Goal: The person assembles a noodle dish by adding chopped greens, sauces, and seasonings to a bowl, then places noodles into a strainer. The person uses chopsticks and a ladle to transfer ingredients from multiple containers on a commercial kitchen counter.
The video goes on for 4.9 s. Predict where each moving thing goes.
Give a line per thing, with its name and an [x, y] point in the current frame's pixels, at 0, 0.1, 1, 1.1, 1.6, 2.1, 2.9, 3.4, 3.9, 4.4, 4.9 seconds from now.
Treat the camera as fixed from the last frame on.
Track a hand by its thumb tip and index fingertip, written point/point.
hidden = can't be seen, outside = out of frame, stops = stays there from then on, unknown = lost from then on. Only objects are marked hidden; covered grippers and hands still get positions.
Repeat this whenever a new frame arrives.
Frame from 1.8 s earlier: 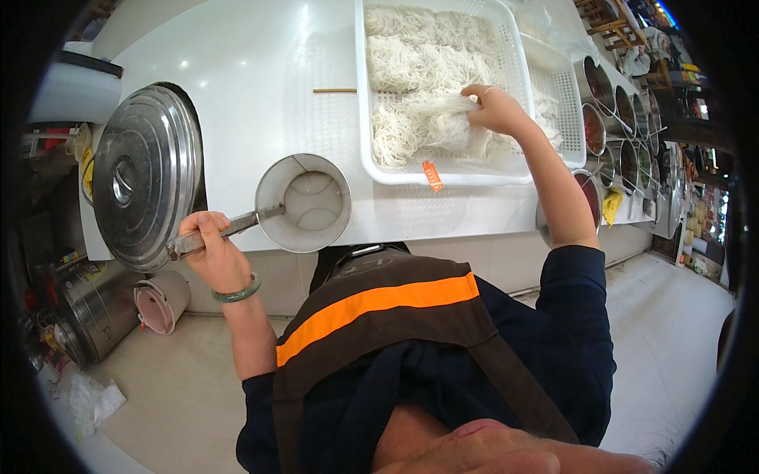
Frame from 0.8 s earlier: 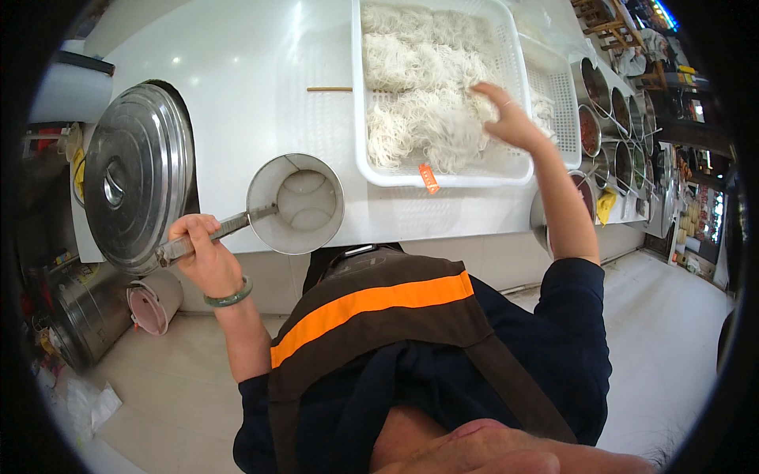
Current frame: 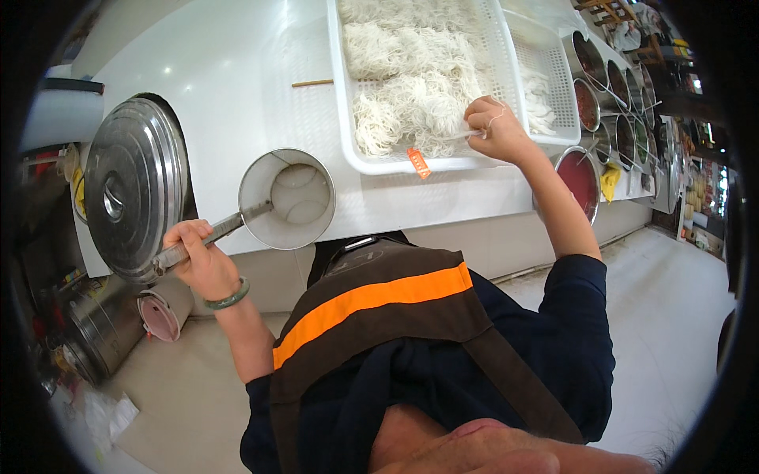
metal mesh noodle strainer with handle: [282, 200] [282, 201] [282, 200] [283, 200] [281, 200] [277, 201] [275, 186] [268, 191] [243, 190] [248, 173] [264, 175]
bunch of white rice noodles: [436, 116] [436, 116] [436, 116] [436, 116] [474, 91] [500, 10] [420, 85] [428, 67] [479, 24] [440, 55] [417, 75]
left hand: [184, 227]/[189, 229] [184, 227]/[189, 229] [183, 222]/[187, 223] [183, 220]/[187, 221] [184, 219]/[187, 222] [180, 218]/[186, 219] [176, 206]/[183, 208] [173, 205]/[181, 207] [166, 179]/[168, 185] [188, 135]/[185, 149] [201, 139]/[200, 153]
right hand: [473, 133]/[479, 130] [470, 127]/[481, 128] [485, 113]/[458, 96] [477, 115]/[458, 101] [509, 69]/[510, 50] outside [435, 76]/[419, 54] [461, 49]/[458, 37] outside [488, 17]/outside [458, 61]/[461, 46]

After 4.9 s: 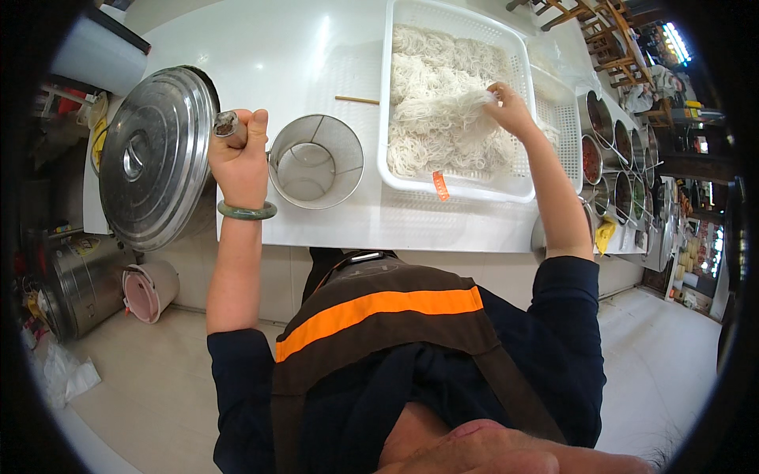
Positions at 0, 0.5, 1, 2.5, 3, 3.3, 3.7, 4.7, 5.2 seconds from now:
metal mesh noodle strainer with handle: [312, 161] [318, 158] [323, 142] [298, 154] [309, 64] [372, 66] [403, 88] [368, 75] [349, 96]
bunch of white rice noodles: [448, 111] [447, 114] [483, 84] [328, 105] outside [549, 44] [425, 81] [370, 86] [353, 107]
left hand: [264, 111]/[258, 124] [260, 107]/[255, 117] [278, 79]/[271, 89] [228, 91]/[229, 103] outside outside [504, 2]/outside outside outside
right hand: [486, 105]/[490, 92] [476, 123]/[484, 108] [530, 68]/[528, 47] [358, 70]/[359, 53] unknown

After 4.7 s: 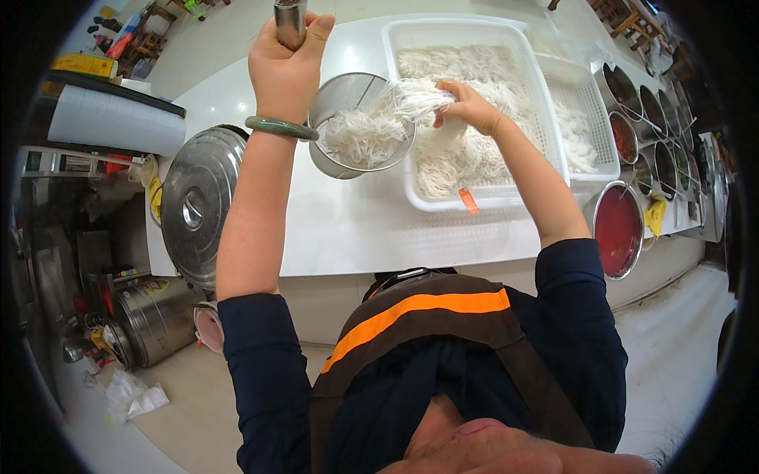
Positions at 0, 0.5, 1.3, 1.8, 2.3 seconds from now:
metal mesh noodle strainer with handle: [357, 124] [350, 144] [348, 165] [343, 170] [328, 170]
bunch of white rice noodles: [382, 121] [371, 145] [350, 168] [355, 168] [350, 165]
left hand: [330, 20]/[318, 26] [301, 62]/[294, 67] [308, 111]/[302, 114] [281, 121]/[277, 123] [214, 145]/[222, 148]
right hand: [438, 113]/[430, 100] [413, 130]/[399, 101] [385, 126]/[400, 122] [393, 132]/[402, 133] [458, 136]/[461, 117]

